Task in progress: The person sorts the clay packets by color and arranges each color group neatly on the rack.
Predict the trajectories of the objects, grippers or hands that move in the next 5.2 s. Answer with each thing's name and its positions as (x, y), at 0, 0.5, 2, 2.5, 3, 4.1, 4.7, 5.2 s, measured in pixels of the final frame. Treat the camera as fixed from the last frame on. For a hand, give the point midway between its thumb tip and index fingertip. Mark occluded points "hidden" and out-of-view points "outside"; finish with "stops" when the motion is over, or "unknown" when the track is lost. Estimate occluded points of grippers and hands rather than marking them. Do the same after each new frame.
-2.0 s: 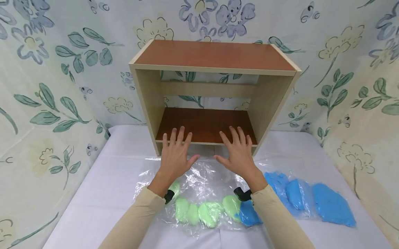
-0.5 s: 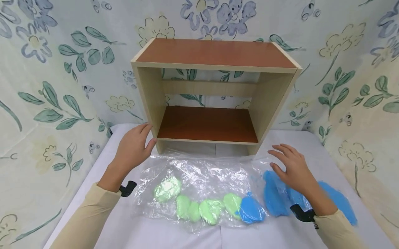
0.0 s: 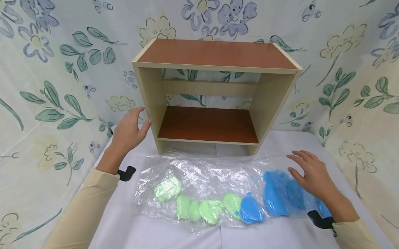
blue clay packet: (322, 207) (322, 207) (322, 207) (327, 202) (331, 197) (341, 147) (356, 108) (329, 85)
left hand: (149, 114) (153, 100) stops
right hand: (293, 165) (296, 165) (337, 198) unknown

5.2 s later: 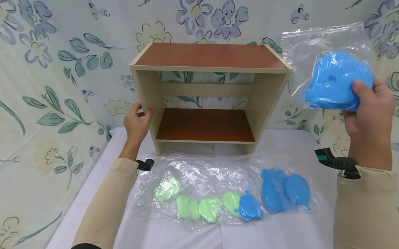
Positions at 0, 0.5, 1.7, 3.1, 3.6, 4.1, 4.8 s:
blue clay packet: (316, 85) (298, 68) (227, 57) (160, 59) (151, 57) (147, 57) (151, 56)

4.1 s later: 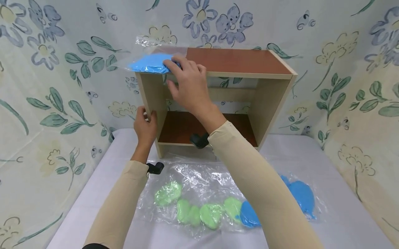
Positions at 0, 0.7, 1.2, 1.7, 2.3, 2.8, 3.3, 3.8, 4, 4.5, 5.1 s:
blue clay packet: (302, 195) (302, 195) (302, 195) (302, 195) (302, 195) (302, 195) (302, 195) (302, 195) (302, 195) (294, 193) (289, 192)
right hand: (168, 70) (173, 89) (185, 129) (210, 146) (263, 164) (291, 170) (293, 178) (300, 184) (305, 188) (316, 189) (307, 189)

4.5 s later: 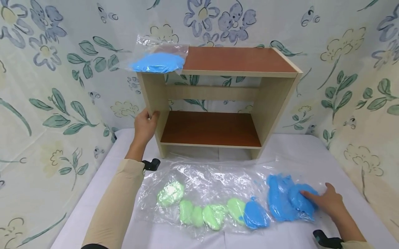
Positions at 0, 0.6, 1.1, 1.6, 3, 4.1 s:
blue clay packet: (302, 196) (298, 197) (292, 192) (285, 188) (238, 125) (219, 55)
right hand: (322, 190) (312, 190) (303, 183) (294, 181) (258, 126) (244, 36)

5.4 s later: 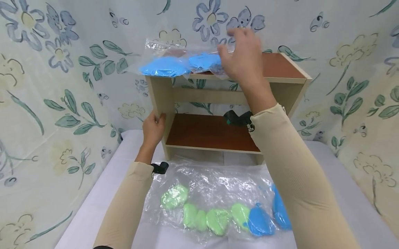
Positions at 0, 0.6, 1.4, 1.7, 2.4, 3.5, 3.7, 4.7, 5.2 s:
blue clay packet: (281, 209) (281, 209) (281, 209) (282, 205) (284, 199) (280, 193) (279, 192) (265, 179) (260, 172)

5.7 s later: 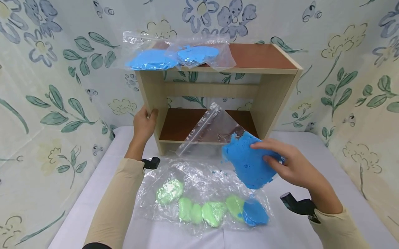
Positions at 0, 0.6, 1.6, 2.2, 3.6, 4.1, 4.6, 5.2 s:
blue clay packet: (240, 154) (230, 118) (242, 77) (237, 53) (239, 58) stops
right hand: (262, 154) (262, 117) (270, 59) (265, 38) (278, 101) unknown

